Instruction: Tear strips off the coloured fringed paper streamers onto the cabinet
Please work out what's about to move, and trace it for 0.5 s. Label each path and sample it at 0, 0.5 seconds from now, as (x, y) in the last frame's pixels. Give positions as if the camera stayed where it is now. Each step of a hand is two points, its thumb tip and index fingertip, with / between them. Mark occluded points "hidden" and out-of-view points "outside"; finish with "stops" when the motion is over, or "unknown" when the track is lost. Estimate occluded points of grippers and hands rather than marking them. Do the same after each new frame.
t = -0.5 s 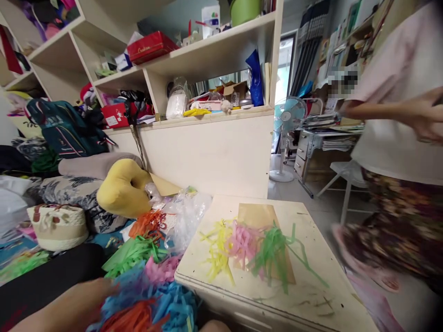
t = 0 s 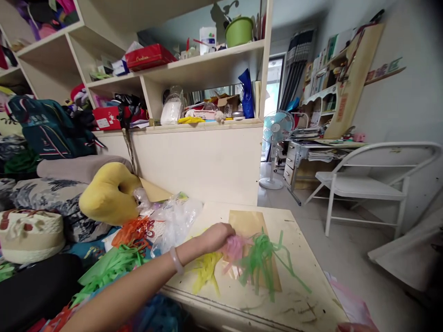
bunch of pink paper strips: (235, 249) (209, 263)
left hand: (240, 235)/(238, 236) (204, 277)/(199, 275)

